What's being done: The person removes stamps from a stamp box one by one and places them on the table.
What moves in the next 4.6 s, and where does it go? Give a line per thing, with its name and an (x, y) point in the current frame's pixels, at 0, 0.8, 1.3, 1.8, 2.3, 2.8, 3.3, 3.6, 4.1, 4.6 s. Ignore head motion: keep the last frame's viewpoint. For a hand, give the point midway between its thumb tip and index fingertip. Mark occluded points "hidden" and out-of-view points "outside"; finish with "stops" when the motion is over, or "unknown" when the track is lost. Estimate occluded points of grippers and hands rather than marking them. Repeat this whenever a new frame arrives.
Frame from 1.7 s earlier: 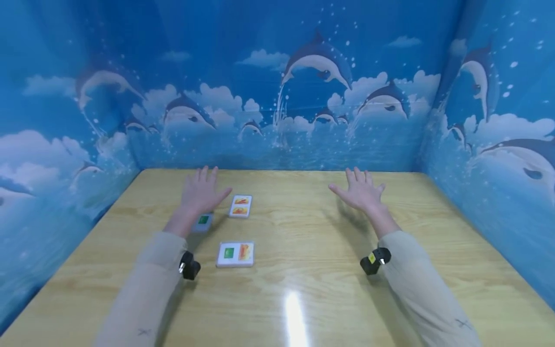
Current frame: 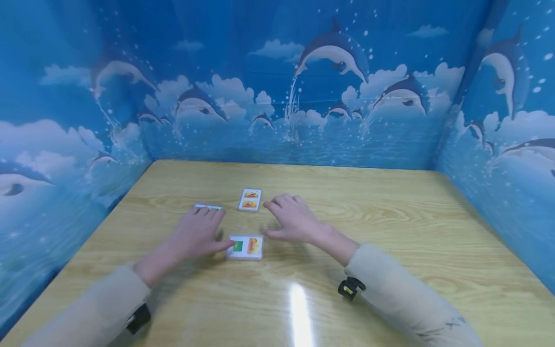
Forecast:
left hand: (228, 229) (234, 248) (237, 249) stops
right hand: (263, 219) (252, 241) (250, 246) stops

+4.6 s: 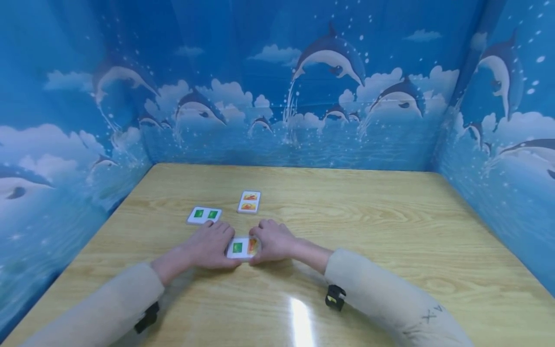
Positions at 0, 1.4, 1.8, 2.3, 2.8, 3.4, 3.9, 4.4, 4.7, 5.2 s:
clear plastic box lid: (244, 247) (245, 245) (246, 244) (254, 242) (268, 237) (285, 228) (290, 231) (289, 232) (290, 233) (290, 239)
right hand: (249, 249) (252, 246) (253, 246) (262, 241) (275, 235) (293, 228) (298, 229) (297, 232) (298, 233) (298, 240)

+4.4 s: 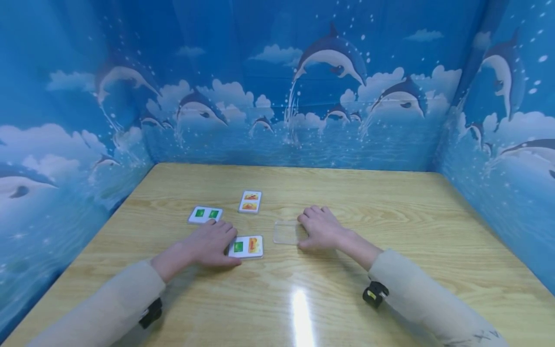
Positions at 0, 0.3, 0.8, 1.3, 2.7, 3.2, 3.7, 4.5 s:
right hand: (298, 232) (298, 233) (299, 240) (298, 242) (262, 214) (253, 231) (255, 238) (255, 245)

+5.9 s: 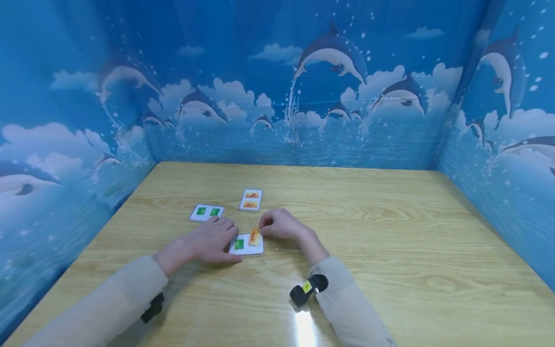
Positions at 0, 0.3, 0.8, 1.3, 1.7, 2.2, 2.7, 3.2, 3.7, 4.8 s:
orange stamp: (255, 237) (257, 230) (261, 221) (261, 221) (259, 224) stops
right hand: (259, 232) (262, 226) (267, 218) (266, 218) (265, 221) (265, 222) (262, 217) (242, 226) (237, 239) (240, 241)

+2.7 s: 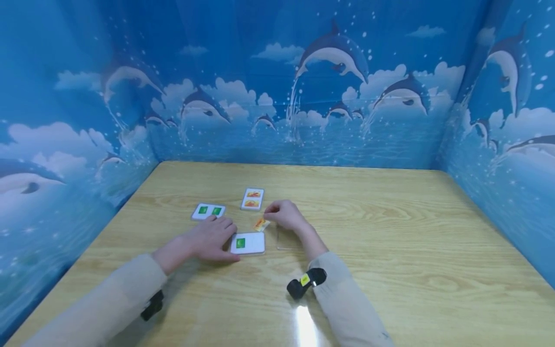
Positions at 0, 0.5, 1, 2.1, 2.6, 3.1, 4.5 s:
green stamp: (241, 243) (241, 243) (241, 243) (243, 239) (244, 237) (245, 237) (242, 216)
right hand: (263, 216) (243, 225) (238, 238) (242, 240) (243, 237) (245, 234) (246, 214)

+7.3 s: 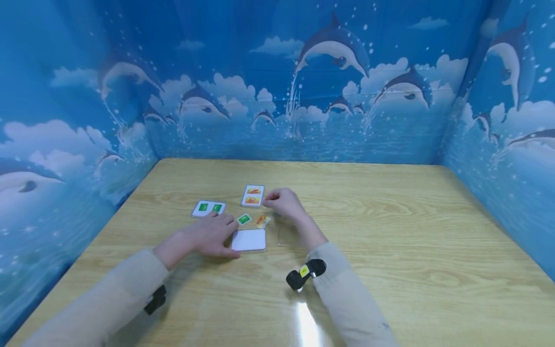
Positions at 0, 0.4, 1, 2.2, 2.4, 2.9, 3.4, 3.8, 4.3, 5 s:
clear plastic box lid: (294, 235) (294, 235) (294, 235) (294, 235) (295, 235) (295, 237) (293, 237) (289, 229) (279, 225) (265, 229)
left hand: (238, 243) (239, 242) (258, 223) (288, 233) (288, 233) (289, 237) (287, 238) (280, 233) (271, 227) (258, 231)
right hand: (263, 203) (272, 202) (281, 204) (301, 231) (301, 234) (301, 238) (301, 237) (297, 230) (288, 226) (274, 230)

